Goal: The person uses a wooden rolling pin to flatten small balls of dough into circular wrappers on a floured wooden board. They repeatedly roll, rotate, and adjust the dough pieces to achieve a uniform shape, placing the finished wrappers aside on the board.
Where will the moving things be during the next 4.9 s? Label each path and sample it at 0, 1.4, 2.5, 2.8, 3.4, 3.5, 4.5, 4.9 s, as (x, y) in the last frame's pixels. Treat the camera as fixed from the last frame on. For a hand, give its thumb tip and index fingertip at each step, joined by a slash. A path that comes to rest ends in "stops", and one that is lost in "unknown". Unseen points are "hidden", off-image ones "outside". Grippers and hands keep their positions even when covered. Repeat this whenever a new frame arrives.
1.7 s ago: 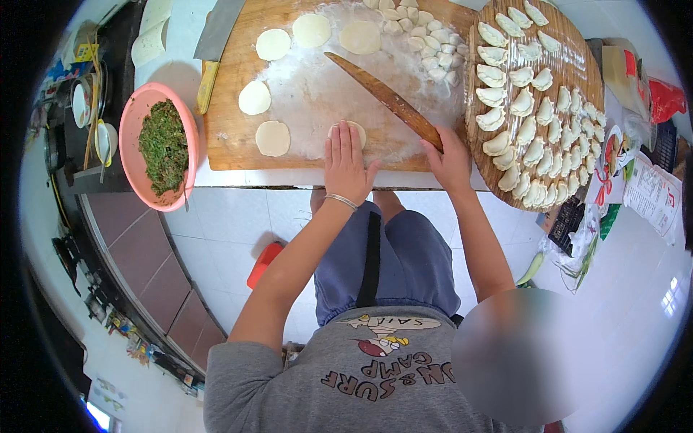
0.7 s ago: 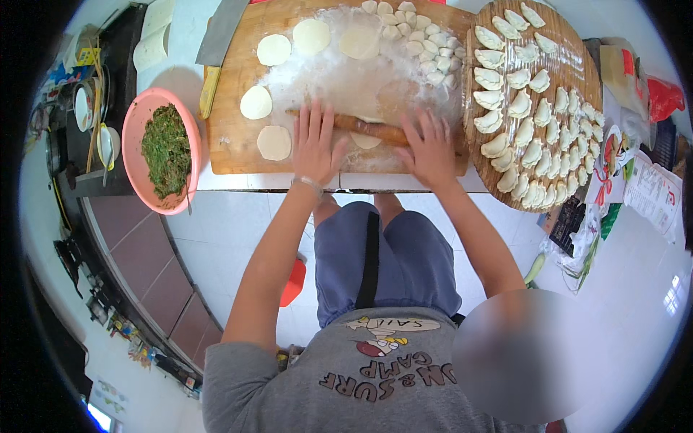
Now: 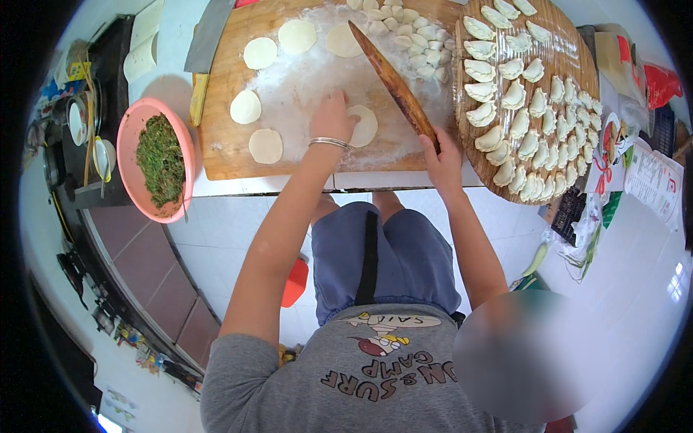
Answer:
tapered wooden rolling pin: (398, 89) (361, 119) (384, 92) (393, 89) (379, 91) (379, 90) (383, 87) (369, 90)
round dough wrapper: (358, 126) (289, 82) stops
left hand: (354, 119)/(346, 102) (342, 119)/(328, 87) (330, 82)/(309, 54) (426, 86)/(426, 68) (418, 106)/(421, 88) (415, 111)/(419, 94) (392, 99)/(372, 72) (294, 109)/(337, 86)
right hand: (422, 137)/(426, 127) (389, 130)/(393, 96) (417, 146)/(422, 136) (423, 155)/(427, 142) (414, 156)/(419, 142) (414, 156)/(419, 141) (419, 145)/(423, 134) (396, 145)/(402, 130)

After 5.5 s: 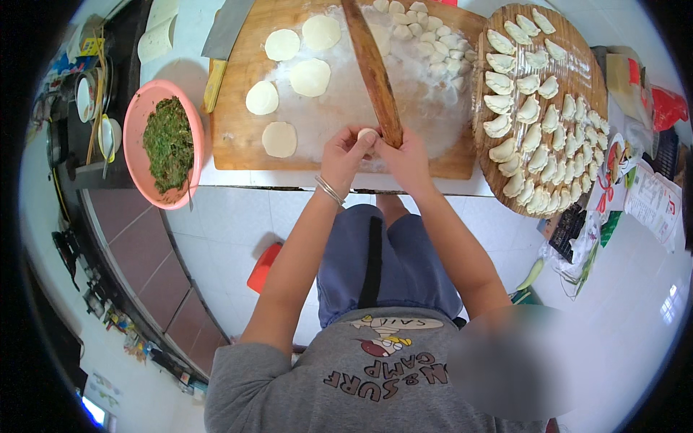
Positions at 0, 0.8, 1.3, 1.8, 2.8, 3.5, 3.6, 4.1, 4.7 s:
tapered wooden rolling pin: (374, 74) (388, 89) (400, 90) (396, 98) (405, 96) (406, 101) (397, 110) (381, 152) (381, 140)
dough piece / round wrapper: (367, 139) hidden hidden hidden hidden hidden (386, 142) stops
left hand: (358, 124)/(362, 123) (357, 141)/(338, 106) (440, 141)/(455, 117) (448, 132)/(459, 113) (407, 127)/(396, 95) (392, 126)/(387, 99) (357, 122)/(338, 94) (352, 156)/(340, 125) (365, 155)/(352, 117)
right hand: (368, 140)/(375, 133) (398, 152)/(408, 145) (407, 162)/(416, 152) (405, 172)/(414, 163) (423, 143)/(434, 135) (425, 147)/(437, 140) (422, 149)/(436, 140) (409, 151)/(415, 118) (415, 157)/(413, 132)

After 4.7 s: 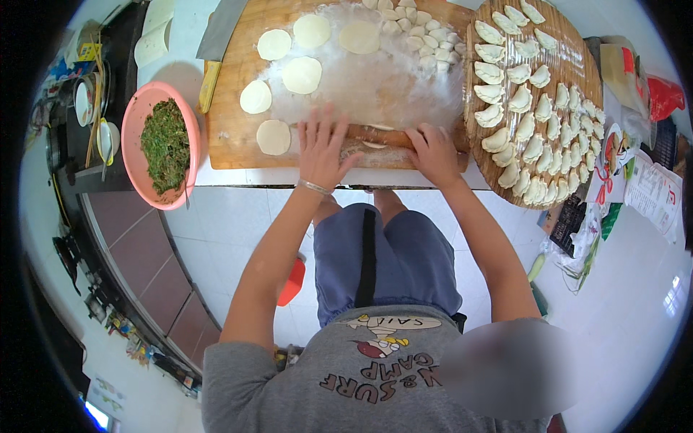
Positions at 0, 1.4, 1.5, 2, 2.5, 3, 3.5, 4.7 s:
tapered wooden rolling pin: (374, 135) (372, 114) (370, 115) (371, 115) (402, 94) (383, 134) (377, 112) (395, 104)
dough piece / round wrapper: (376, 136) (371, 116) (369, 117) (380, 126) (383, 127) (385, 126) (387, 125) (383, 132)
left hand: (358, 151)/(344, 113) (344, 116)/(328, 83) (344, 117)/(328, 83) (370, 132)/(382, 110) (356, 143)/(343, 122) (355, 134)/(346, 99) (387, 128)/(390, 100) (339, 144)/(333, 130)
right hand: (408, 151)/(405, 126) (403, 109)/(409, 76) (403, 109)/(408, 76) (409, 139)/(415, 124) (430, 135)/(436, 124) (412, 143)/(419, 109) (416, 141)/(421, 122) (429, 147)/(437, 132)

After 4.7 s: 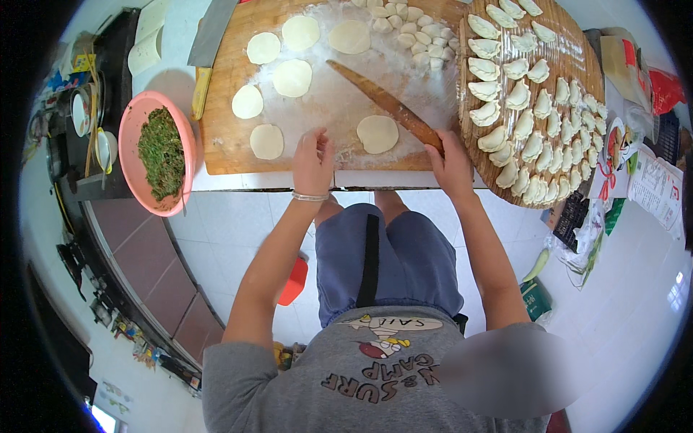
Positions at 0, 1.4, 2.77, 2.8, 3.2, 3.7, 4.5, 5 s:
tapered wooden rolling pin: (390, 104) (377, 152) (363, 85) (362, 84) (396, 97) (421, 109) (412, 100) (377, 122)
dough piece / round wrapper: (378, 134) (378, 134) (240, 130) (236, 130) (227, 132) stops
left hand: (333, 146)/(327, 132) (349, 164)/(344, 131) (233, 135)/(231, 127) (232, 134)/(227, 125) (357, 101)/(354, 76) (411, 89)/(405, 77) (397, 115)/(387, 85) (336, 120)/(321, 89)
right hand: (426, 147)/(434, 132) (411, 159)/(414, 128) (381, 139)/(392, 130) (380, 139)/(391, 130) (400, 154)/(412, 146) (430, 169)/(439, 160) (419, 161)/(431, 153) (408, 154)/(420, 137)

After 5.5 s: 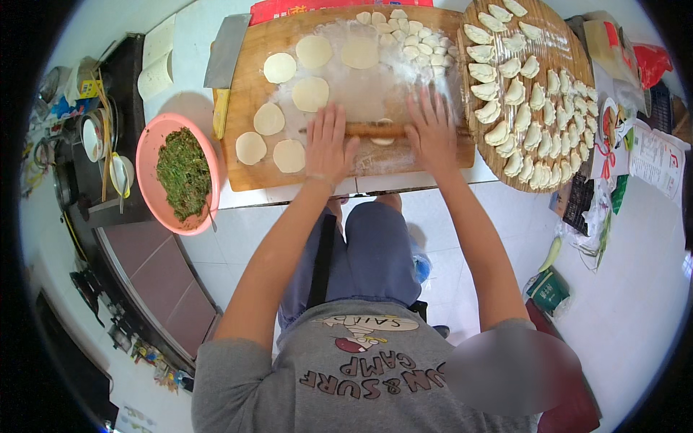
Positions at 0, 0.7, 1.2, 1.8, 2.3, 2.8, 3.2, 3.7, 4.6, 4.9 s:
tapered wooden rolling pin: (379, 130) (413, 100) (427, 102) (387, 129) (387, 147) (385, 123) (404, 105) (388, 140) (394, 107) (403, 113)
dough piece / round wrapper: (382, 133) (383, 134) (408, 132) (397, 140) (389, 146) (398, 134) (405, 148) (387, 138) (406, 130) (401, 135)
left hand: (356, 146)/(341, 112) (382, 154)/(387, 138) (394, 129)/(393, 121) (367, 145)/(354, 110) (362, 164)/(346, 129) (396, 136)/(395, 122) (402, 151)/(399, 145) (361, 141)/(351, 108) (401, 129)/(398, 119) (395, 129)/(388, 125)
right hand: (406, 131)/(411, 100) (437, 142)/(443, 133) (444, 146)/(451, 139) (421, 133)/(424, 103) (414, 147)/(420, 115) (420, 145)/(426, 127) (431, 143)/(434, 135) (415, 138)/(418, 115) (414, 159)/(413, 153) (423, 156)/(434, 146)

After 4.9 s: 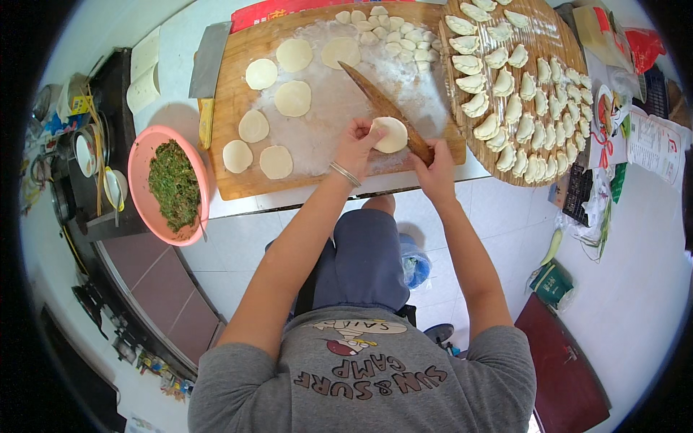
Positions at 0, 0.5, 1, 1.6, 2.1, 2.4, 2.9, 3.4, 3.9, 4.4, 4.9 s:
tapered wooden rolling pin: (390, 111) (373, 138) (367, 128) (377, 127) (416, 103) (414, 107) (418, 107) (418, 112) (422, 109) (427, 110) (419, 110)
dough piece / round wrapper: (389, 134) (362, 135) (361, 132) (390, 137) (372, 135) (372, 139) (373, 134) (375, 131) (358, 111) (341, 91) (341, 91)
left hand: (381, 129)/(374, 125) (342, 147)/(328, 117) (349, 149)/(332, 115) (381, 136)/(380, 131) (350, 156)/(342, 135) (380, 165)/(378, 129) (380, 142)/(381, 118) (370, 124)/(366, 119) (373, 71)/(367, 53) (386, 84)/(388, 68) (381, 152)/(380, 130)
right hand: (413, 154)/(424, 143) (397, 139)/(400, 111) (401, 143)/(397, 118) (409, 154)/(415, 136) (432, 144)/(437, 135) (428, 147)/(434, 138) (428, 150)/(435, 142) (425, 156)/(433, 148) stops

